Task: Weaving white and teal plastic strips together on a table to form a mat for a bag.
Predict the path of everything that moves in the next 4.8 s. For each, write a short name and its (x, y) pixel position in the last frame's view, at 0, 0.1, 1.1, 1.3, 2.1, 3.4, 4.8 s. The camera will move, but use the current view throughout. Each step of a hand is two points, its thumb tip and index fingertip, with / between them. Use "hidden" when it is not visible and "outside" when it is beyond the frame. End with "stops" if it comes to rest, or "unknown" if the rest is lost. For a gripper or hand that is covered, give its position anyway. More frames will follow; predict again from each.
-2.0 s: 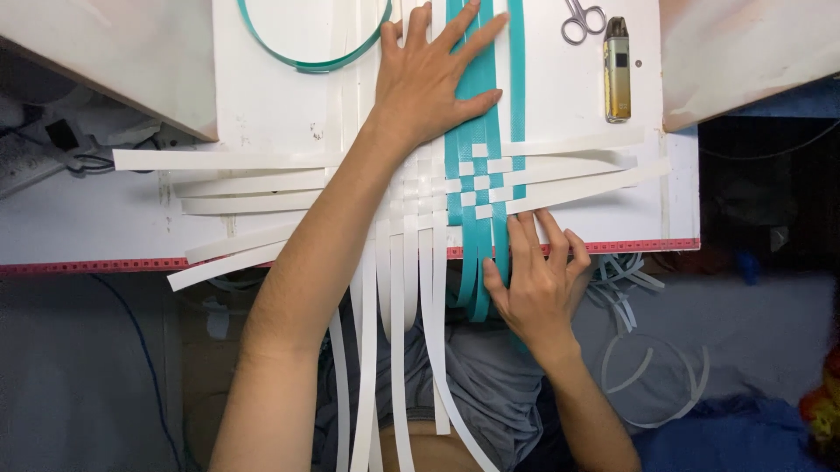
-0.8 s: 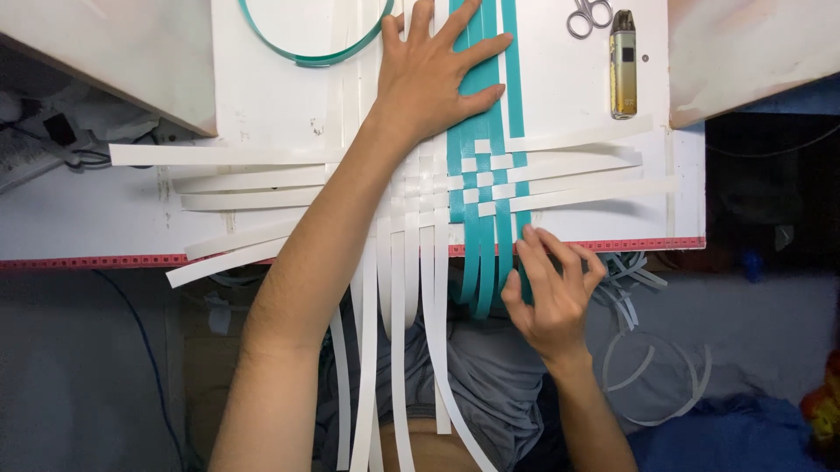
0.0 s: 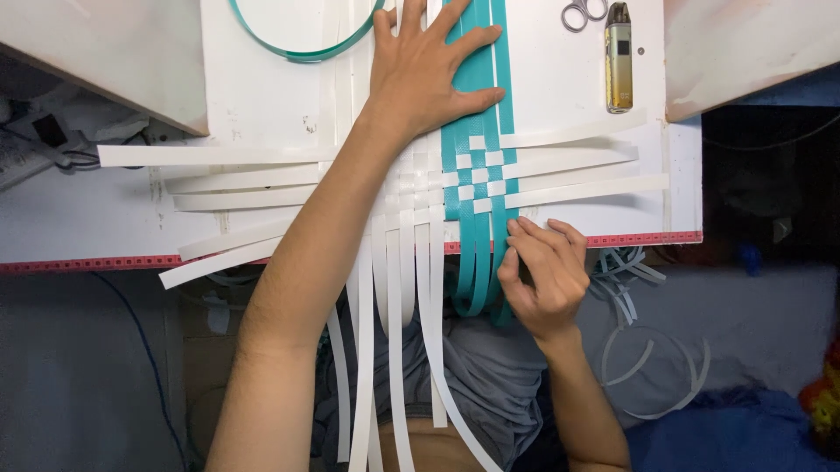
woven mat of white and teal plastic strips: (433, 184) (433, 184) (432, 187) (432, 187) (432, 190) (425, 188) (418, 194)
left hand: (503, 93)/(496, 31) (502, 93)/(495, 31) (498, 84)/(493, 33) (497, 82)/(494, 32) (496, 82)/(493, 33) (452, 43)/outside (417, 190)/(437, 156)
right hand: (512, 244)/(507, 234) (513, 239)/(508, 230) (457, 220)/(467, 189) (447, 225)/(457, 184) (446, 231)/(447, 188) (434, 230)/(428, 193) (442, 228)/(445, 184)

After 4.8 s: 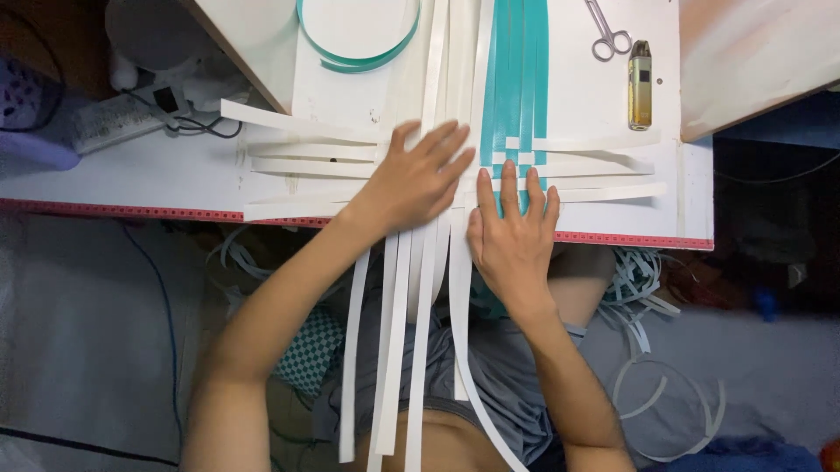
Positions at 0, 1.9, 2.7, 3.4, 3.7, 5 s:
woven mat of white and teal plastic strips: (457, 181) (446, 158) (456, 140) (455, 143) (453, 151) (447, 160)
left hand: (456, 179)/(476, 150) (468, 345)/(481, 342) (457, 267)/(486, 264) (473, 314)/(486, 325) (461, 306)/(472, 306) (459, 362)/(470, 361)
right hand: (476, 211)/(481, 174) (495, 166)/(489, 141) (490, 165)/(487, 129) stops

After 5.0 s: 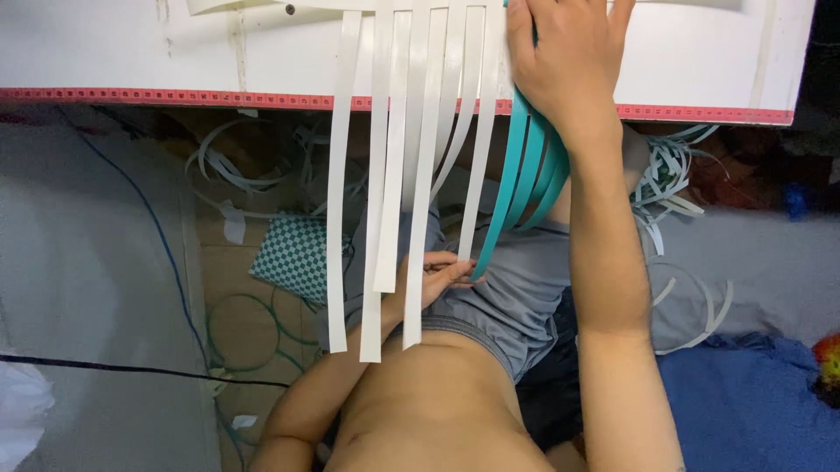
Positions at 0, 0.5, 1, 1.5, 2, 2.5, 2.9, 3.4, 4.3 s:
woven mat of white and teal plastic strips: (453, 10) outside outside outside outside outside (456, 0) (454, 3) outside
left hand: (469, 267)/(480, 265) (469, 273)/(481, 272) (483, 278)/(491, 278) (478, 282)/(477, 292) (473, 278)/(479, 287) (442, 247)/(435, 241) (439, 225)/(461, 209) (453, 250)/(466, 237) (387, 12)/(419, 93)

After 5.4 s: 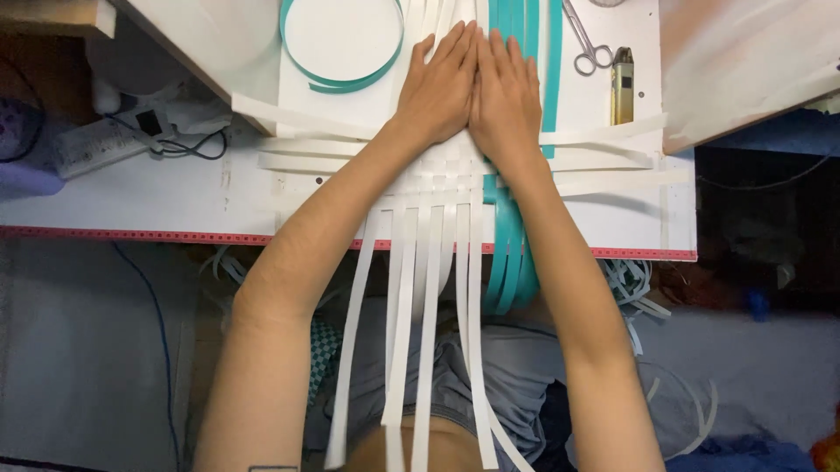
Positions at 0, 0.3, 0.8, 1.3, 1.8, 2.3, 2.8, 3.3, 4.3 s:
left hand: (476, 73)/(481, 30) (473, 77)/(476, 37) (467, 107)/(470, 72) (459, 119)/(457, 115) (468, 35)/outside (476, 42)/(475, 15) (472, 46)/(475, 27) (474, 45)/(469, 49) (474, 51)/(487, 25)
right hand: (483, 76)/(486, 40) (480, 75)/(481, 38) (478, 75)/(483, 39) (479, 74)/(485, 37) (479, 74)/(485, 36) (478, 72)/(488, 35) (482, 74)/(484, 34) (480, 73)/(481, 32) (483, 5)/outside

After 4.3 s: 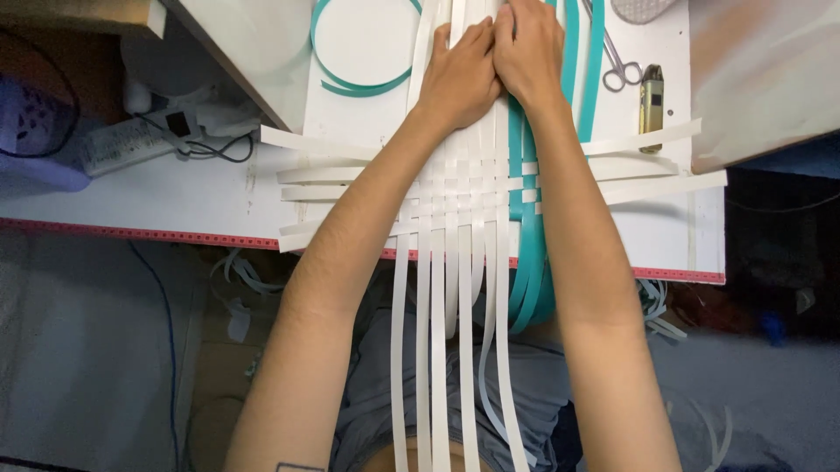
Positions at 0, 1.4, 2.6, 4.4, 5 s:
left hand: (500, 65)/(513, 39) (490, 72)/(481, 24) (468, 60)/(481, 28) (487, 78)/(484, 32) (492, 129)/(491, 45)
right hand: (512, 19)/(499, 9) (500, 28)/(487, 7) (500, 26)/outside (496, 29)/(493, 10) (494, 31)/(494, 1)

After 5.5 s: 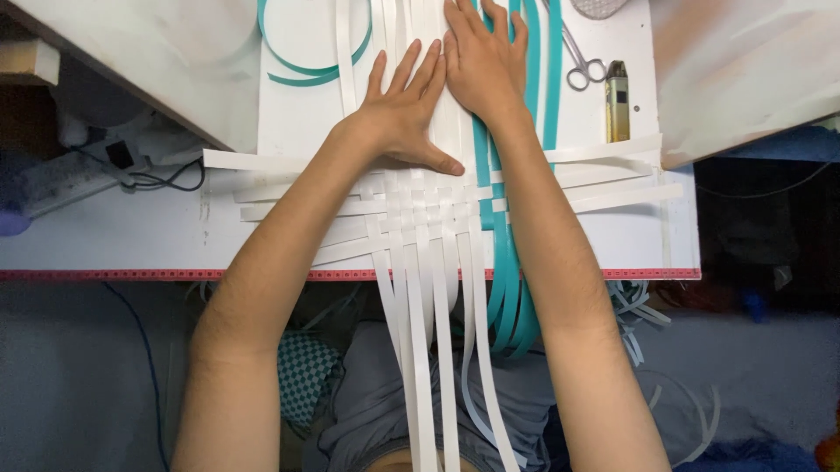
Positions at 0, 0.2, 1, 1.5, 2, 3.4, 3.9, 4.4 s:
left hand: (464, 179)/(448, 53) (465, 177)/(446, 53) (457, 140)/(437, 73) (445, 125)/(430, 72) (453, 140)/(439, 111) (412, 72)/(431, 26) (442, 111)/(438, 73) (432, 74)/(423, 29)
right hand: (453, 32)/(446, 1) (453, 30)/outside (445, 34)/(438, 1) (435, 36)/(435, 8) (439, 38)/(433, 17) (444, 38)/(422, 19) (445, 38)/(425, 22) (445, 37)/(422, 7)

